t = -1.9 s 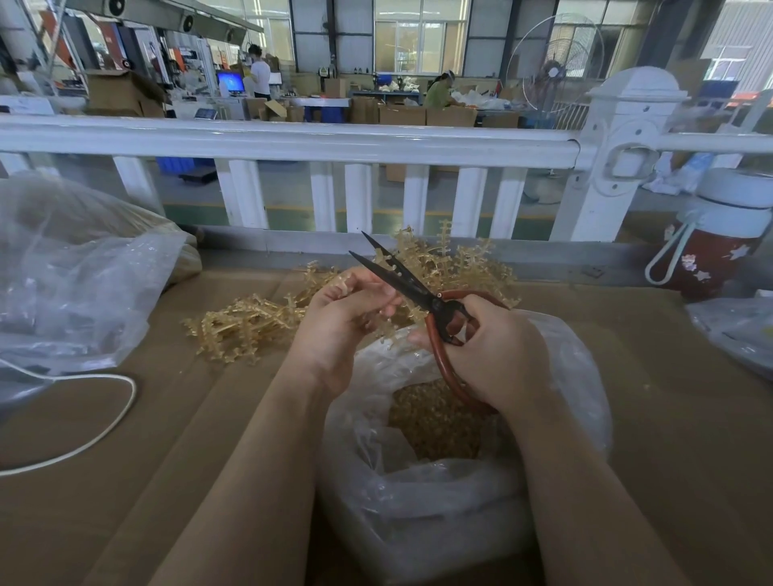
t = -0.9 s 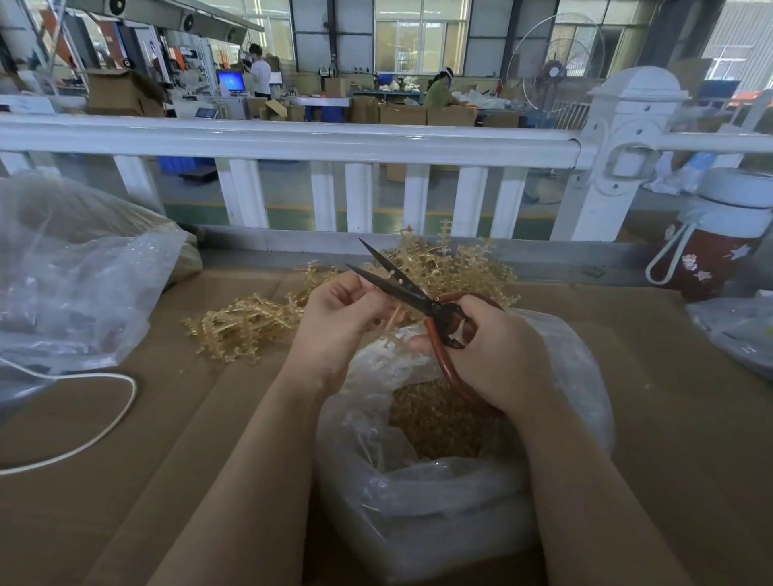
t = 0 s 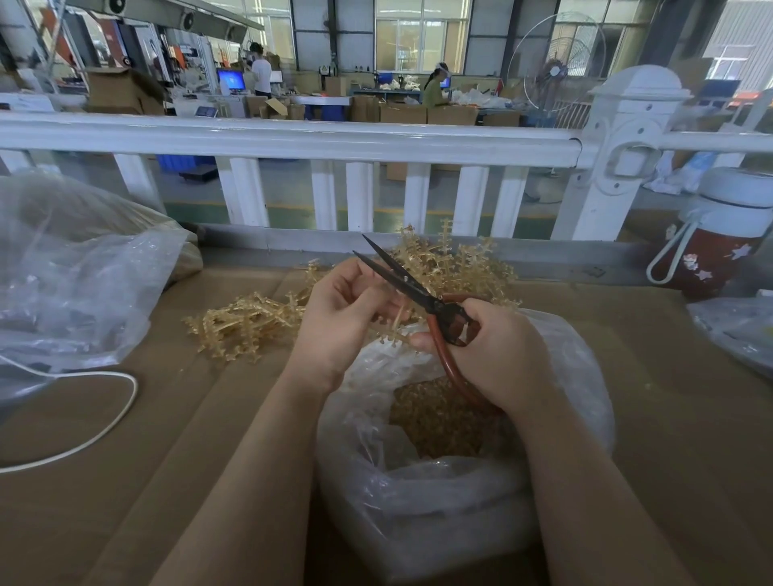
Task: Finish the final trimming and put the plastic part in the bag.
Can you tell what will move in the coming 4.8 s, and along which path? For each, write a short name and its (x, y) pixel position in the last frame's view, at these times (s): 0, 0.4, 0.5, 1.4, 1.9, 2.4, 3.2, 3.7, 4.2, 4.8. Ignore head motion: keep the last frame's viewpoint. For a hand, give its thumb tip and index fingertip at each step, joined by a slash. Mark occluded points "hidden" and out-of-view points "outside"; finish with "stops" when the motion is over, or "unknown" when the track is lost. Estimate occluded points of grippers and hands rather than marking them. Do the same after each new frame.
red-handled scissors: (437, 308) (437, 305) (440, 305) (439, 305) (460, 286) (474, 278) (501, 268) (489, 269) (449, 294) (435, 306)
golden plastic sprig: (390, 317) (394, 318) (394, 318) (396, 318) (402, 312) (422, 312) (435, 304) (438, 308) (377, 264) (360, 259)
left hand: (388, 289)/(398, 283) (389, 294)/(401, 285) (390, 292)/(401, 283) (394, 289)/(403, 284) (378, 281)/(386, 277) (408, 297)/(413, 295) (450, 324)/(452, 332) (429, 318)/(433, 300) (394, 291)/(393, 269) (381, 291)/(385, 272)
right hand: (407, 336)/(430, 317) (412, 332)/(441, 318) (412, 334)/(441, 317) (415, 330)/(442, 320) (434, 306)/(450, 322) (443, 311)/(440, 315) (454, 296)/(454, 297) (443, 296)/(451, 293) (409, 323)/(438, 313) (406, 337)/(437, 315)

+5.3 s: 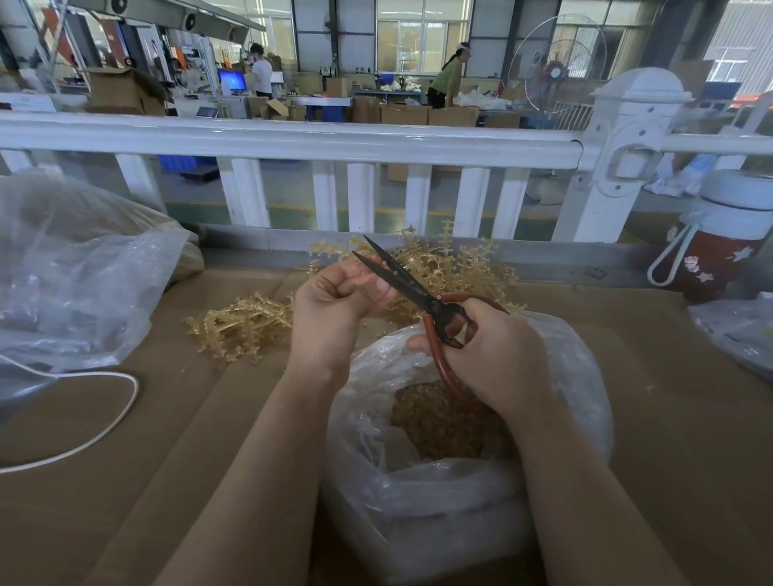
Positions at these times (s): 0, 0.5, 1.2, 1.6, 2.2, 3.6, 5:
red-handled scissors: (436, 308) (435, 309) (436, 309) (437, 308) (436, 310) (451, 292) (433, 308)
golden plastic sprig: (358, 261) (359, 259) (376, 262) (377, 262) (377, 266) (419, 303) (379, 275)
left hand: (383, 286)/(386, 272) (384, 287)/(384, 274) (393, 294)/(399, 285) (392, 299)/(400, 291) (390, 299)/(402, 293) (427, 318)/(423, 310) (383, 291)/(395, 293)
right hand: (407, 334)/(437, 320) (407, 336)/(435, 326) (409, 335)/(439, 324) (408, 336)/(438, 322) (411, 335)/(437, 323) (425, 318)/(428, 333) (404, 337)/(439, 323)

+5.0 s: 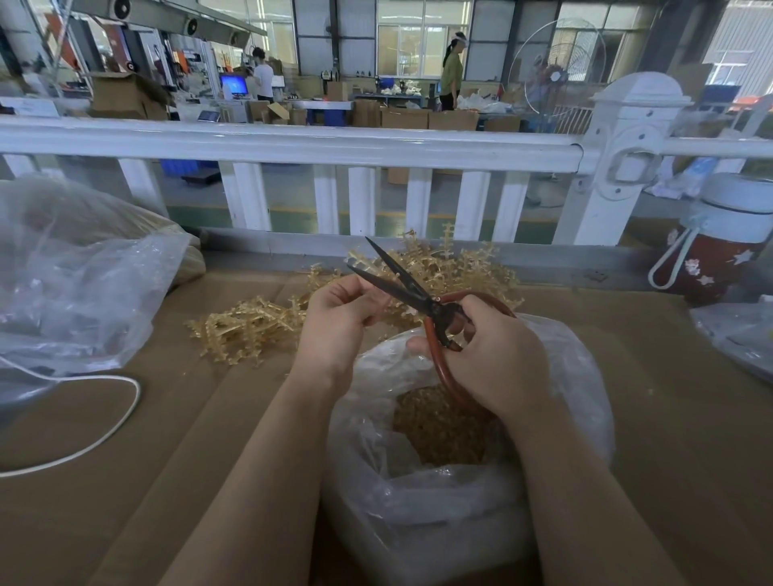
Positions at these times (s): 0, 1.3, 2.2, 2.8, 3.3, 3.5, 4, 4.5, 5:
red-handled scissors: (435, 311) (437, 310) (446, 294) (446, 296) (438, 310) stops
golden plastic sprig: (382, 278) (388, 285) (420, 319) (405, 291) (391, 292) stops
left hand: (386, 293)/(397, 296) (384, 288)/(390, 294) (420, 309)/(418, 312) (405, 293)/(406, 292) (385, 291)/(404, 284) (388, 290)/(399, 292) (389, 287)/(396, 289) stops
right hand: (406, 340)/(442, 326) (411, 335)/(443, 326) (425, 322)/(435, 327) (418, 325)/(438, 319) (408, 340)/(439, 324) (409, 337)/(446, 325) stops

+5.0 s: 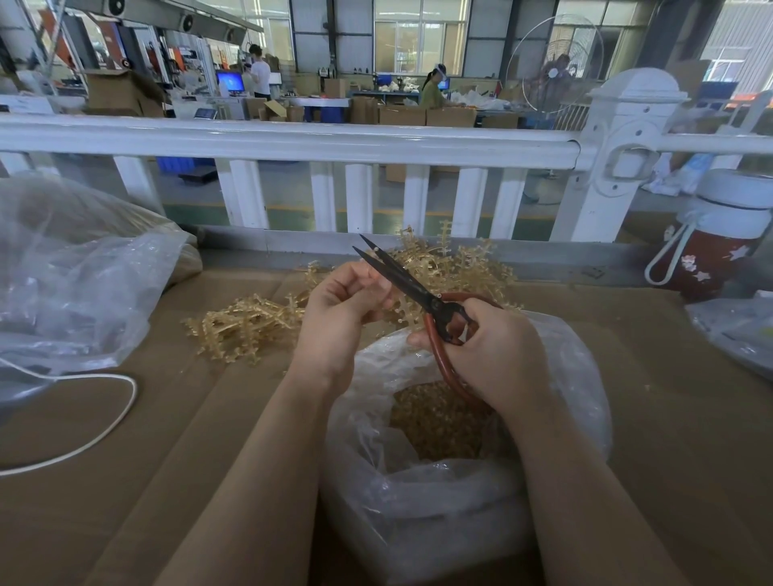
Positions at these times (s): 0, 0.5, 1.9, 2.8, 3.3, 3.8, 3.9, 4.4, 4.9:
red-handled scissors: (436, 307) (437, 308) (437, 305) (435, 306) (438, 307) (468, 287) (463, 291) (444, 300) (437, 306)
golden plastic sprig: (389, 286) (393, 300) (397, 299) (418, 329) (422, 322) (399, 284) (390, 271) (356, 247) (352, 252)
left hand: (387, 286)/(389, 282) (368, 269)/(375, 269) (382, 285)/(393, 281) (411, 327)/(405, 314) (423, 314)/(438, 346) (392, 279)/(408, 285) (392, 279)/(405, 283) (374, 265)/(383, 258) (377, 277)/(383, 263)
right hand: (409, 335)/(442, 335) (410, 333)/(435, 321) (410, 329)/(446, 330) (426, 320)/(448, 335) (431, 314)/(451, 326) (447, 301)/(459, 300) (444, 303)/(456, 303) (412, 324)/(441, 315) (407, 333)/(444, 322)

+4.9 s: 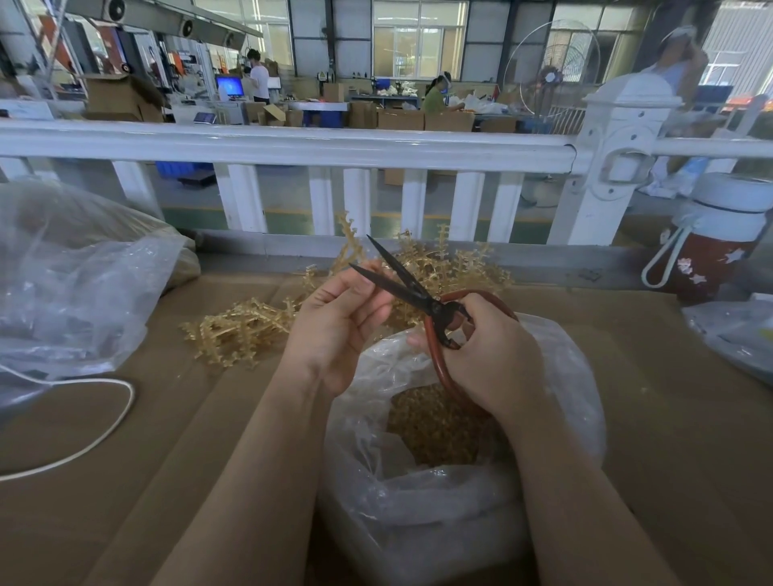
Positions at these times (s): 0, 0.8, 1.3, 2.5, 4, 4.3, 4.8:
red-handled scissors: (435, 309) (431, 313) (432, 311) (435, 308) (454, 289) (462, 287) (448, 296)
golden plastic sprig: (350, 255) (344, 252) (345, 256) (373, 276) (403, 307) (410, 316) (400, 309)
left hand: (375, 280)/(381, 266) (371, 277)/(377, 271) (373, 284)/(380, 274) (396, 292)/(403, 289) (390, 285)/(379, 288) (425, 307)/(410, 310) (406, 299)/(399, 294)
right hand: (406, 336)/(442, 324) (402, 339)/(434, 334) (406, 336)/(440, 330) (404, 335)/(448, 339) (427, 319)/(431, 312) (431, 323)/(432, 325) (415, 323)/(431, 319)

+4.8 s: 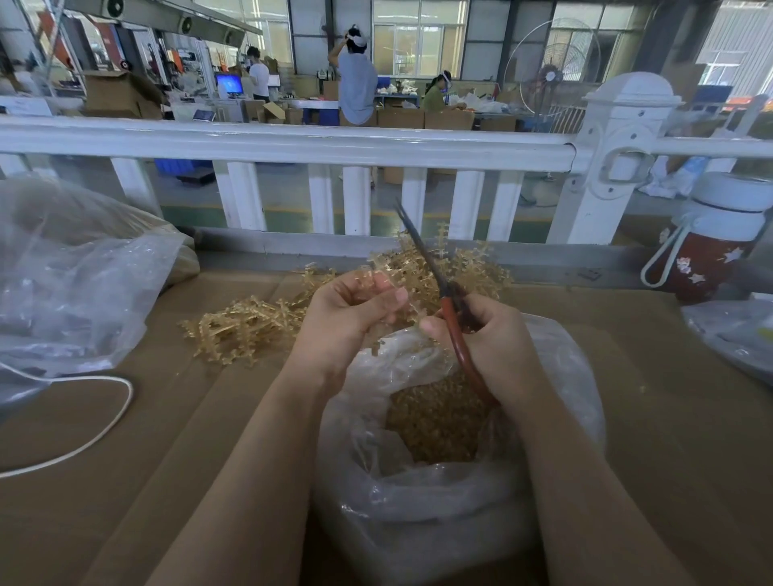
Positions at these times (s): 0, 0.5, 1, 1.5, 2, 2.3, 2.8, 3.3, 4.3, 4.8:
red-handled scissors: (448, 295) (433, 315) (430, 319) (431, 318) (431, 316) (434, 315) (436, 311) stops
golden plastic sprig: (400, 307) (367, 295) (366, 300) (366, 299) (369, 313) (374, 315) (386, 310) (386, 311) (391, 314) (393, 311)
left hand: (406, 298)/(399, 293) (389, 302)/(389, 302) (386, 307)/(380, 284) (386, 303)/(381, 286) (396, 312)/(391, 300) (387, 294)/(397, 291) (396, 293)/(401, 286) (394, 297)/(399, 292) (388, 289)/(399, 286) (392, 282)/(403, 286)
right hand: (415, 321)/(431, 318) (403, 347)/(430, 324) (403, 349)/(424, 327) (403, 348)/(426, 328) (402, 344)/(426, 323) (403, 344)/(429, 328) (406, 338)/(434, 328) stops

